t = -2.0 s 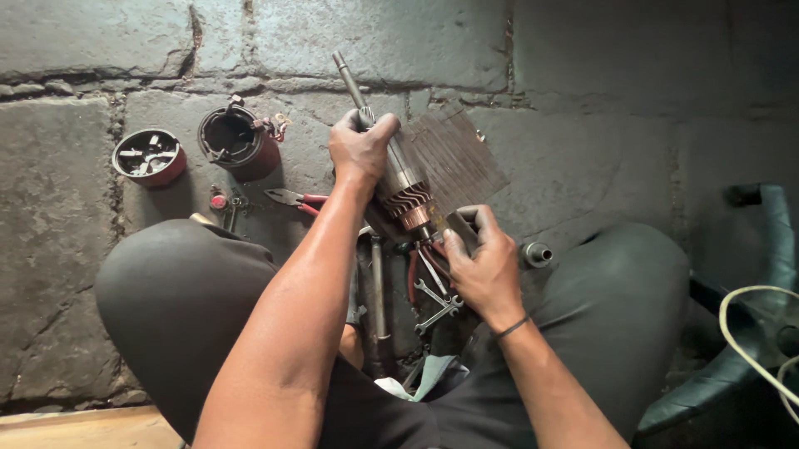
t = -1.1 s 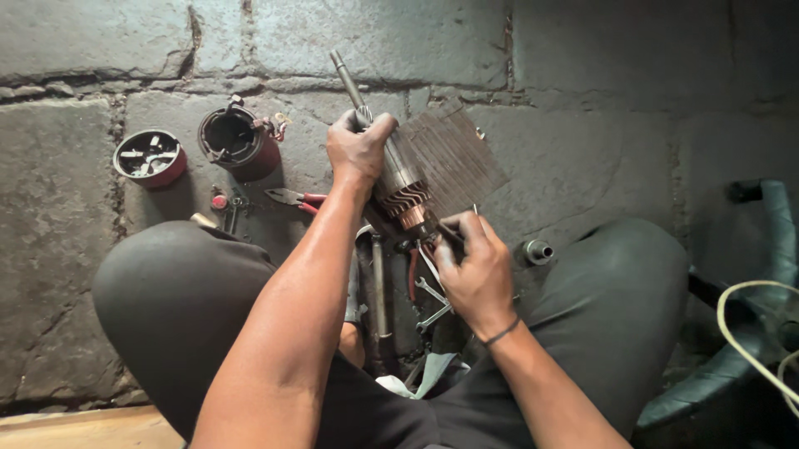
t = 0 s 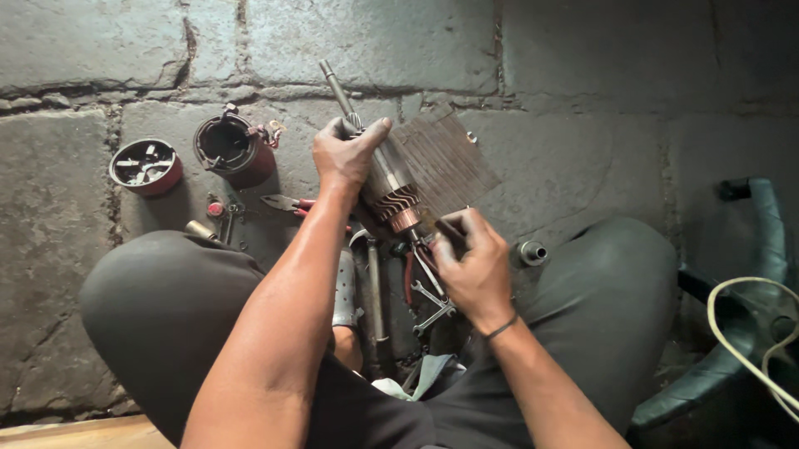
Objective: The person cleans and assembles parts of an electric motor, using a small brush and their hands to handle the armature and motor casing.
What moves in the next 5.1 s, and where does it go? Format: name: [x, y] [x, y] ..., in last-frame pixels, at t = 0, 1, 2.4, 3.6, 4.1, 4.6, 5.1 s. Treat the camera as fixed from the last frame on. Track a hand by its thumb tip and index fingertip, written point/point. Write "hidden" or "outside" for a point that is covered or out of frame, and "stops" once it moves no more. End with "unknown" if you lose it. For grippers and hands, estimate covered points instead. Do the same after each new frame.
small flat-handled brush: [444, 229] [438, 228] [445, 229] [438, 231] [424, 229] [437, 230] [424, 230]
left hand: [385, 122]/[368, 138] [384, 125]/[366, 144] [380, 124]/[365, 142] [354, 123]/[353, 141] [367, 118]/[353, 145] [361, 121]/[350, 144] [360, 123]/[349, 146]
right hand: [441, 236]/[447, 225] [430, 233]/[435, 220] [439, 234]/[446, 226] [431, 236]/[437, 226] [415, 236]/[422, 223] [431, 235]/[437, 229] [417, 236]/[422, 223]

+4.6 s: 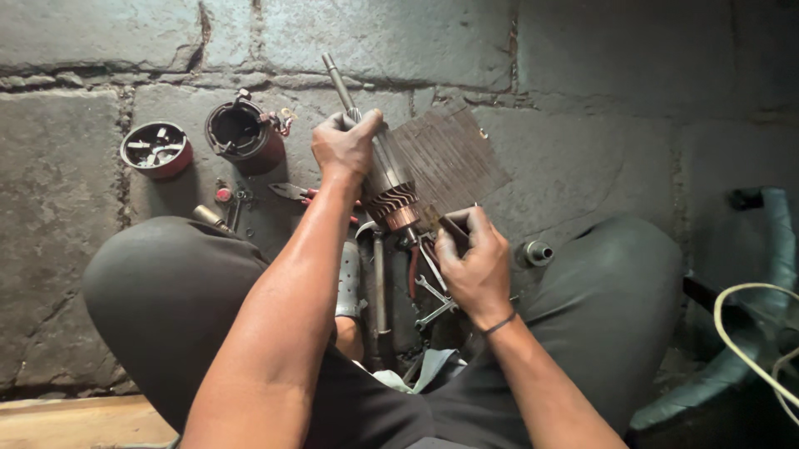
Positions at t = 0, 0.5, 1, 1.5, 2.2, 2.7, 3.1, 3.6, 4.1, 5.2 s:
small flat-handled brush: [448, 226] [436, 224] [436, 224] [433, 224] [437, 223] [441, 234] [444, 225] [439, 221] [455, 221] [459, 193]
left hand: [376, 111]/[363, 134] [375, 113]/[362, 136] [373, 114]/[360, 138] [373, 113]/[360, 138] [369, 111]/[358, 135] [369, 113]/[358, 137] [369, 112]/[358, 136] [368, 112]/[358, 135] [370, 111]/[359, 136] [401, 133]/[360, 119]
right hand: [442, 231]/[448, 224] [428, 230]/[434, 218] [429, 228]/[434, 217] [426, 229]/[432, 218] [429, 226]/[436, 216] [439, 240]/[442, 229] [436, 229]/[444, 220] [431, 223]/[440, 215] [447, 225]/[456, 216] [476, 192]/[481, 184]

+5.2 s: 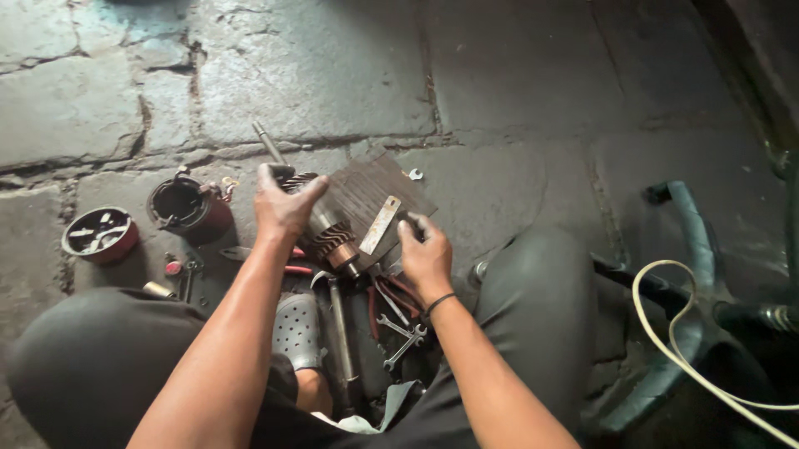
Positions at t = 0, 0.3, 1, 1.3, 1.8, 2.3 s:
motor armature with copper commutator: [318, 220] [324, 213] [333, 197] [333, 197] [336, 199] [342, 215]
left hand: [324, 179]/[286, 171] [324, 181]/[268, 164] [332, 177]/[285, 165] [333, 177]/[283, 160] [312, 160]/[274, 139] [326, 127]/[308, 133]
right hand: [402, 222]/[409, 214] [388, 210]/[405, 190] [365, 231]/[373, 208] [363, 231]/[375, 209] [408, 230]/[394, 209] [437, 211]/[435, 201]

